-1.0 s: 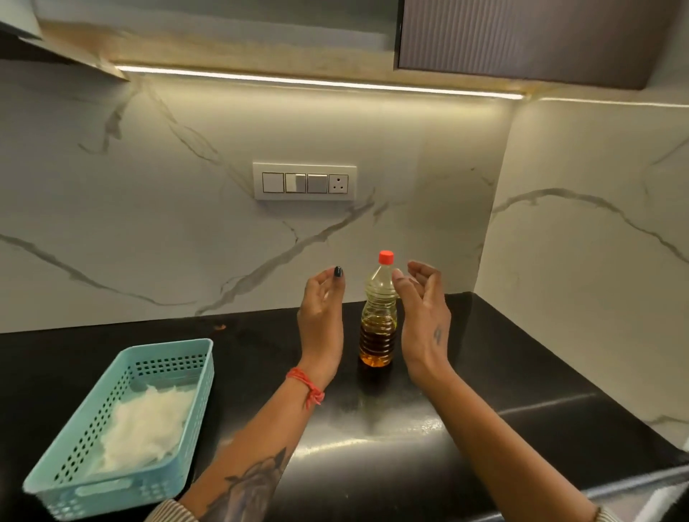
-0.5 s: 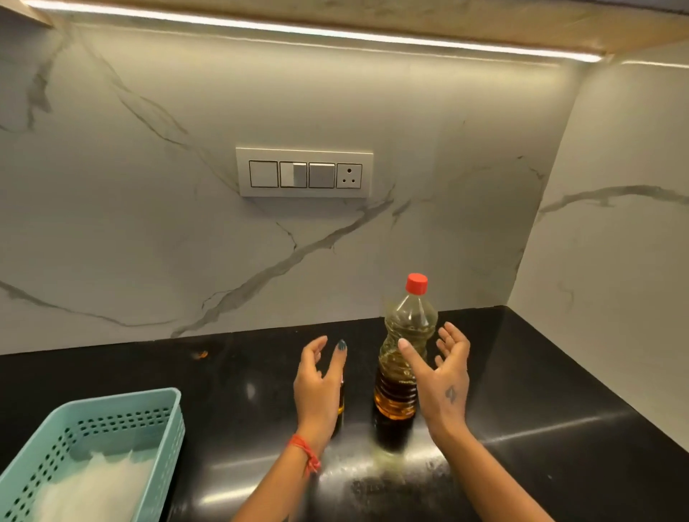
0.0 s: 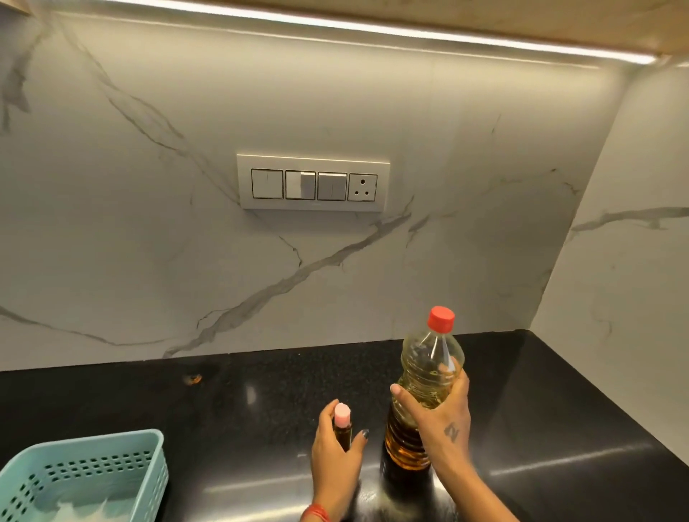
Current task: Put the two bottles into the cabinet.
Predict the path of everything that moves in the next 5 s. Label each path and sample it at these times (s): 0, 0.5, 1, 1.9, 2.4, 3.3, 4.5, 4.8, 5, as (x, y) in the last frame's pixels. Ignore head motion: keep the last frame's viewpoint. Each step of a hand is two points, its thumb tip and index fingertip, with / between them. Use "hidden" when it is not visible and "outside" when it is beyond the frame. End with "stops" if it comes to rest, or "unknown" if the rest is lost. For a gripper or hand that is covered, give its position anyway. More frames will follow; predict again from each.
large oil bottle with red cap: (423, 392) (422, 390) (433, 359) outside hidden outside outside stops
small amber bottle with pink cap: (342, 433) (340, 431) (344, 409) hidden hidden outside stops
left hand: (366, 434)/(342, 399) (355, 435)/(343, 407) (361, 404)/(351, 382) outside unknown
right hand: (391, 389)/(441, 354) (396, 379)/(431, 361) (409, 348)/(445, 323) unknown

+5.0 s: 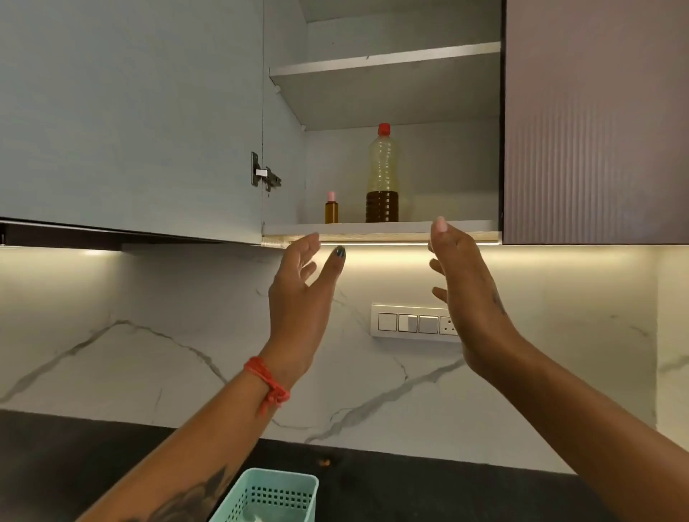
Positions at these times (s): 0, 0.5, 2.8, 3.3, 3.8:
brown cabinet door with grey inner face: (129, 118) (129, 118) hidden (278, 77) (336, 143)
left hand: (337, 248)/(319, 230) (186, 302)/(196, 261) unknown
right hand: (439, 222)/(439, 214) (259, 272)/(327, 237) unknown

